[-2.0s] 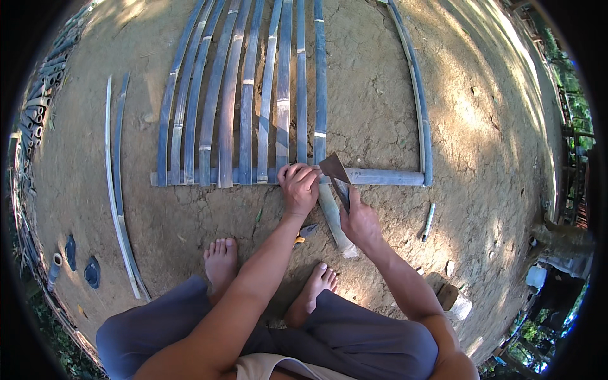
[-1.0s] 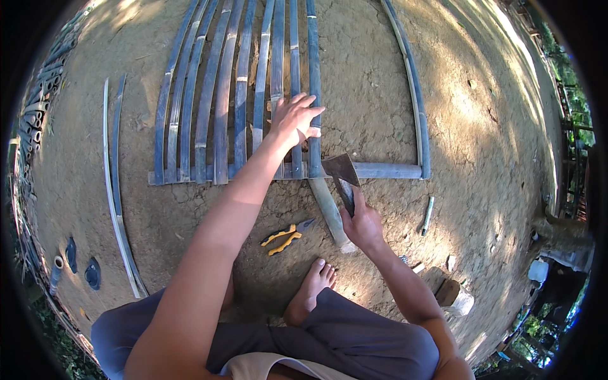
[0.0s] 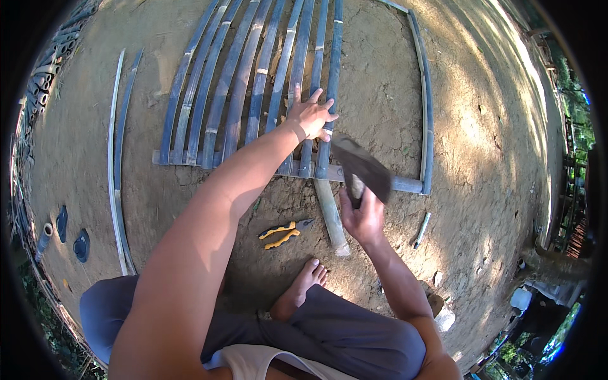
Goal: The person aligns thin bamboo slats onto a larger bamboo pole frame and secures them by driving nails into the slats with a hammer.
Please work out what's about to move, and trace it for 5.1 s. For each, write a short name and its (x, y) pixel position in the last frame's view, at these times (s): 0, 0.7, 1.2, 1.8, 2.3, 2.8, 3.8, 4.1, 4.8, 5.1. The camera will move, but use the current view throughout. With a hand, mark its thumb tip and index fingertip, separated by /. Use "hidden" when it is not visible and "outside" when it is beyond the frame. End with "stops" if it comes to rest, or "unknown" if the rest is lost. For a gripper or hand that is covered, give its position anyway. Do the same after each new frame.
hatchet with dark handle: (357, 182) (345, 183) (374, 220) (384, 212) stops
short thick bamboo piece: (331, 216) (331, 216) (331, 216) (337, 216) (340, 207) (347, 220) (336, 212) (339, 217) stops
blue-grey bamboo slat: (119, 161) (119, 161) (119, 161) (119, 161) (119, 161) (119, 161) (119, 161) (111, 167) (208, 25) (375, 33)
left hand: (325, 141)/(335, 118) (330, 140)/(339, 115) (317, 172)/(326, 136) (296, 168)/(314, 155) (293, 167)/(309, 159) (288, 170)/(301, 164) (247, 176)/(260, 158) (128, 177)/(116, 173) outside (354, 46)/(355, 51)
right hand: (344, 193)/(357, 177) (345, 200)/(356, 183) (366, 236)/(378, 228) (334, 231)/(332, 221) (342, 228)/(352, 221) (335, 246)/(351, 231) (336, 236)/(351, 211) (349, 230)/(362, 208) (274, 206)/(285, 169) (333, 188)/(334, 178)

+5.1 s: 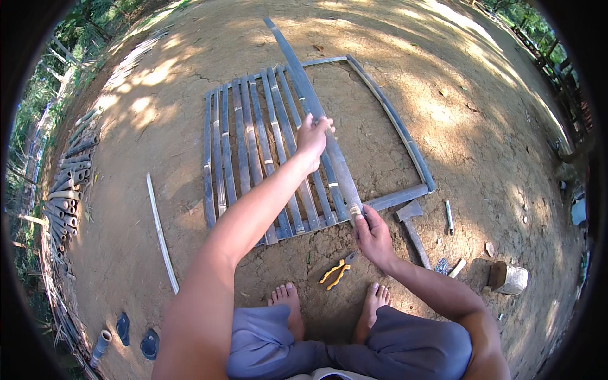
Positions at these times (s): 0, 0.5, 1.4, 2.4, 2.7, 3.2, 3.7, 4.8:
blue-grey bamboo slat: (316, 112) (339, 134) (335, 136) (338, 141) (339, 140) (339, 140) (337, 140) (343, 147)
left hand: (321, 115)/(324, 118) (336, 210)/(333, 179) (346, 222)/(339, 180) (346, 221)/(340, 177) unknown
right hand: (356, 215)/(354, 209) (355, 188)/(354, 188) (348, 199)/(350, 199) (348, 197)/(348, 195) (349, 198)/(350, 198) (348, 197)/(351, 196) (351, 198)/(351, 196) (446, 252)/(446, 250)

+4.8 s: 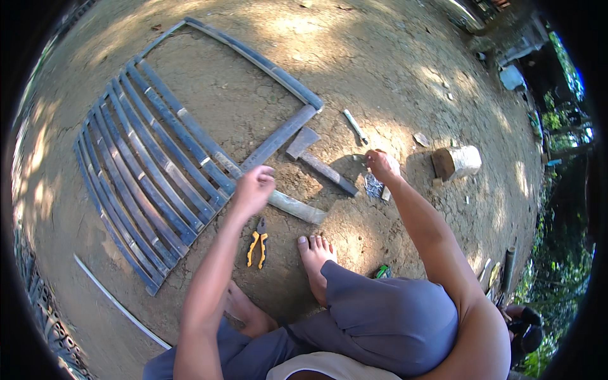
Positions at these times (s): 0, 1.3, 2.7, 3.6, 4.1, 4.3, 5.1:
hatchet with dark handle: (316, 162) (316, 162) (316, 162) (298, 159) (271, 172) (268, 169) (274, 165)
left hand: (273, 183)/(272, 172) (226, 166)/(223, 164) (237, 173)/(236, 172) (241, 175)/(241, 173) (242, 174)/(241, 173) (242, 176)/(241, 174) (234, 172)/(235, 165)
right hand: (367, 163)/(366, 160) (248, 173)/(245, 164) (247, 175)/(245, 168) (286, 178)/(297, 169) (264, 191)/(266, 166) (265, 191)/(268, 168) (267, 184)/(274, 159)

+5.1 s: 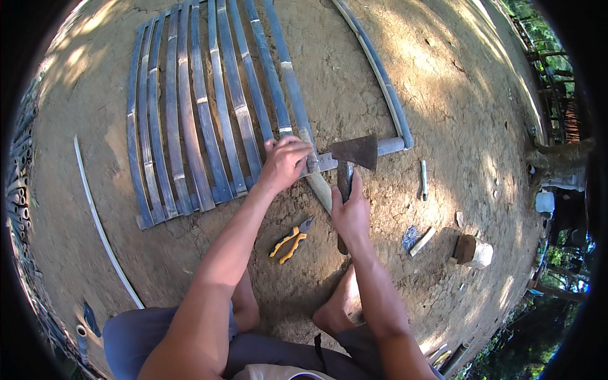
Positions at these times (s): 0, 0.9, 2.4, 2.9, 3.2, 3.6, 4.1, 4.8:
hatchet with dark handle: (345, 173) (339, 192) (414, 187) (358, 193) (324, 181) (353, 180) (382, 188) (382, 188)
blue-grey bamboo slat: (289, 76) (286, 81) (284, 83) (288, 80) (286, 81) (281, 81) (277, 73) (277, 73)
left hand: (306, 157)/(310, 151) (324, 119)/(303, 118) (319, 120)/(305, 122) (322, 119)/(309, 120) (322, 119)/(308, 120) (319, 124)/(312, 114) (276, 190)/(298, 149) (265, 191)/(288, 160)
right hand: (336, 189)/(355, 170) (326, 205)/(347, 192) (373, 185)/(399, 176) (330, 198)/(349, 189) (326, 194)/(342, 182) (347, 192)/(355, 189) (333, 221)/(342, 215) (330, 221)/(344, 202)

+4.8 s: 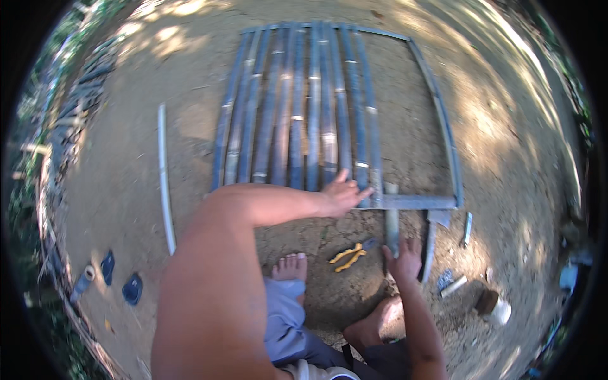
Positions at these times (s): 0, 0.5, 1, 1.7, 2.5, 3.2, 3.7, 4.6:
short thick bamboo piece: (391, 228) (391, 242) stops
pale bamboo slat: (164, 190) (170, 215) (167, 184) (316, 165) (392, 114) (388, 118) (389, 117) (386, 104)
left hand: (340, 209)/(367, 187) (178, 236)/(169, 236) (168, 211)/(178, 216) (258, 143)/(258, 129) (331, 199)/(337, 171) (331, 196)/(336, 169) (401, 110)/(395, 91) (400, 108)/(387, 88)
right hand: (385, 248)/(401, 235) (405, 232)/(411, 223) (371, 222)/(372, 208) (425, 242)/(427, 230) (393, 157)/(393, 161) (386, 163)/(392, 159) (384, 167)/(394, 158) (380, 172)/(389, 163)

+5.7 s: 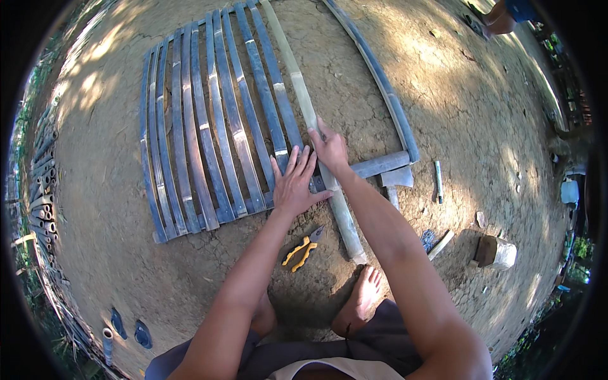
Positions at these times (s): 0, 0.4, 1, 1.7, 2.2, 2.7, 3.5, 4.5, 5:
right hand: (310, 131)/(318, 118) (307, 129)/(316, 118) (316, 119)/(324, 110) (316, 119)/(324, 110) (310, 125)/(319, 117) (309, 130)/(317, 120) (312, 143)/(322, 122) (312, 147)/(319, 126) (315, 148)/(322, 124)

